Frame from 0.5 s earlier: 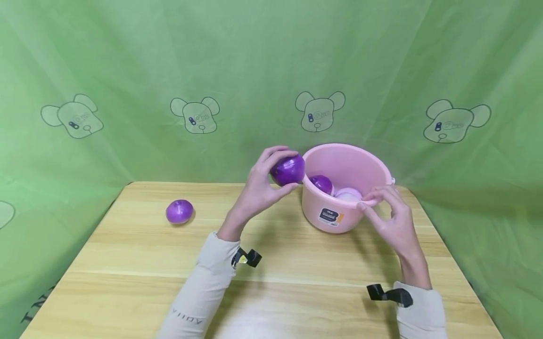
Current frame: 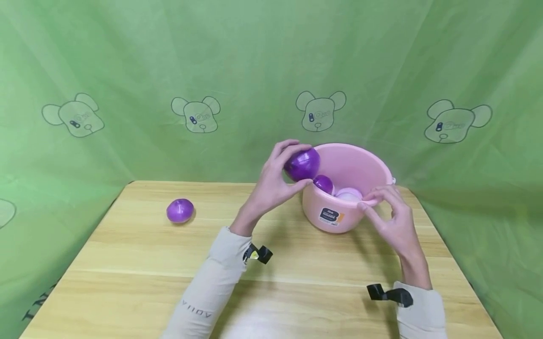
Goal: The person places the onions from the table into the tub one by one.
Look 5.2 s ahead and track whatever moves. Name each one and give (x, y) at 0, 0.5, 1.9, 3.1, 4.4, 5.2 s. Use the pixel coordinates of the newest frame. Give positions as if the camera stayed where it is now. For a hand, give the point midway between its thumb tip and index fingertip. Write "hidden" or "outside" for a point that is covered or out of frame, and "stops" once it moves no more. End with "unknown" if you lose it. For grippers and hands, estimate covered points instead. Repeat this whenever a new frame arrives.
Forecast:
purple onion: (302, 164) (312, 163) (335, 175) (334, 192) stops
left hand: (323, 165) (333, 164) (355, 176) (340, 181) (297, 182) (274, 177)

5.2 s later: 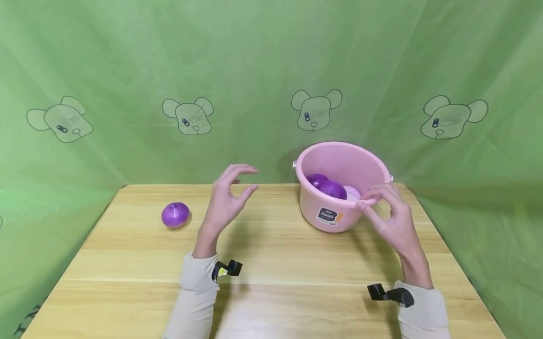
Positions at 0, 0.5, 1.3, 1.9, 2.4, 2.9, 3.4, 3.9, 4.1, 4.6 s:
left hand: (270, 179) (254, 176) (230, 178) (222, 182) (212, 188) (202, 193) (200, 205) stops

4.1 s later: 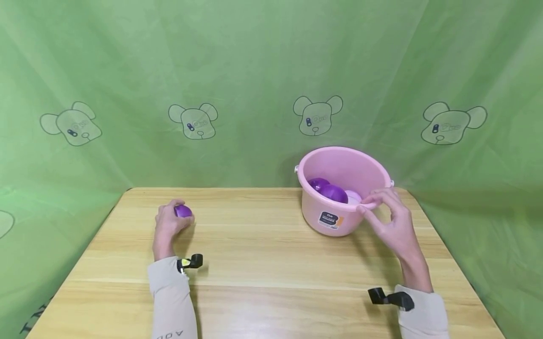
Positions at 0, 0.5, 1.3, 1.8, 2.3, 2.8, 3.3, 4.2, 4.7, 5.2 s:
purple onion: (180, 218) (179, 213) (179, 203) (179, 199) (180, 195) (184, 192) (188, 187) (196, 180) (211, 179) (217, 177)
left hand: (202, 210) (202, 207) (202, 198) (201, 195) (201, 191) (206, 188) (210, 183) (218, 178) (232, 176) (238, 174)

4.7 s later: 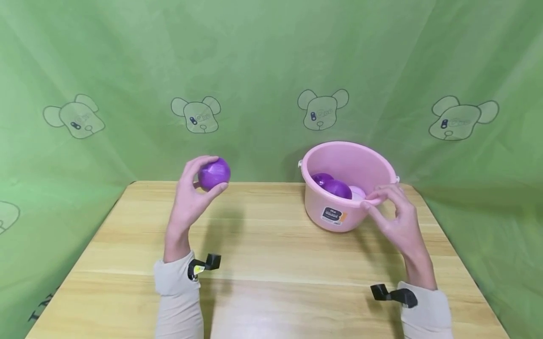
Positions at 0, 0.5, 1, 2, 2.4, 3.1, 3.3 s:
purple onion: (214, 175) (219, 173) (227, 172) (259, 170) (291, 164) (312, 160) (316, 159)
left hand: (235, 172) (241, 170) (249, 170) (279, 169) (312, 165) (332, 163) (335, 161)

